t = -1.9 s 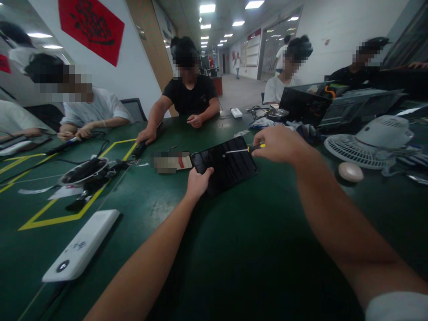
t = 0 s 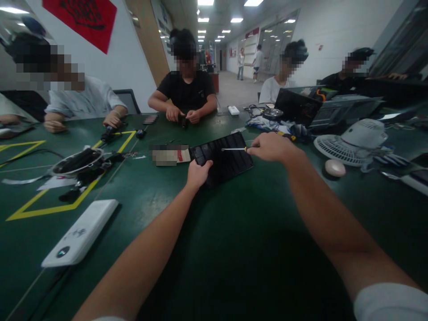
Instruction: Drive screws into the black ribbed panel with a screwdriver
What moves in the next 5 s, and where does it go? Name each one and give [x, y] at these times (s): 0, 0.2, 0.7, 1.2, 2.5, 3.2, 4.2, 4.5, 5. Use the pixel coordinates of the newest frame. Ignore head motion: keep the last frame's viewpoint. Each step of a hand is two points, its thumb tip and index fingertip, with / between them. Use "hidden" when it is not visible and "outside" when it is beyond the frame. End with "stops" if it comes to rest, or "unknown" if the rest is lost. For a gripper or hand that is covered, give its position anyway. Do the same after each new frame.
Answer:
right hand: [248, 149]/[251, 151] [245, 149]/[250, 154] [251, 145]/[253, 143] [254, 145]/[253, 141] [249, 142]/[247, 141] [253, 143]/[250, 139] [249, 143]/[248, 141] stops

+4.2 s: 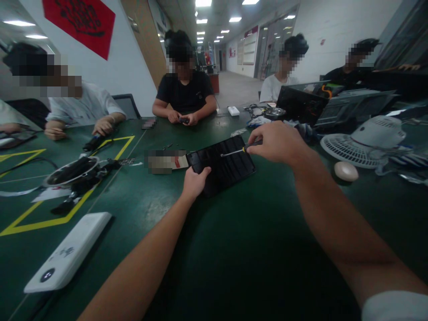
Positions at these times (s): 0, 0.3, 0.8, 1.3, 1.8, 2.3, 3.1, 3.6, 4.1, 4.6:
right hand: [249, 148]/[248, 146] [248, 147]/[248, 146] [249, 145]/[248, 144] [248, 147]/[245, 144] [247, 146]/[247, 145] [247, 147]/[248, 147] [247, 149]/[249, 152] [246, 157]/[246, 149] [243, 151]/[247, 152] [254, 149]/[251, 143]

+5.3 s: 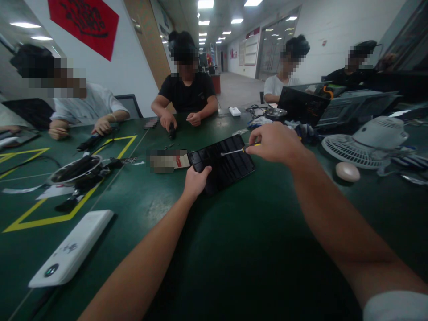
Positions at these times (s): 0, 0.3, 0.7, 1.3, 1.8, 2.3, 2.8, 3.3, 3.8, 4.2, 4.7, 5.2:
right hand: [248, 148]/[249, 147] [247, 146]/[251, 147] [246, 147]/[249, 149] [245, 156]/[248, 149] [253, 149]/[250, 143] [257, 148]/[250, 143] [256, 148]/[248, 143] [255, 145]/[247, 144] [256, 146]/[248, 144] [254, 145]/[246, 143] [244, 145]/[250, 150] [252, 150]/[253, 145]

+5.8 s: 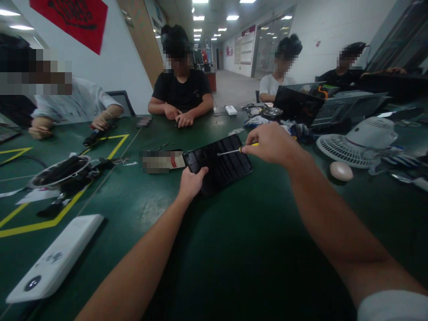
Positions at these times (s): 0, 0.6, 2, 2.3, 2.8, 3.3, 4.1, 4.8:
right hand: [243, 148]/[247, 149] [242, 156]/[238, 149] [255, 149]/[253, 146] [254, 149]/[250, 145] [255, 148]/[247, 144] [253, 149]/[246, 145] [250, 149]/[247, 149] [251, 152]/[244, 150]

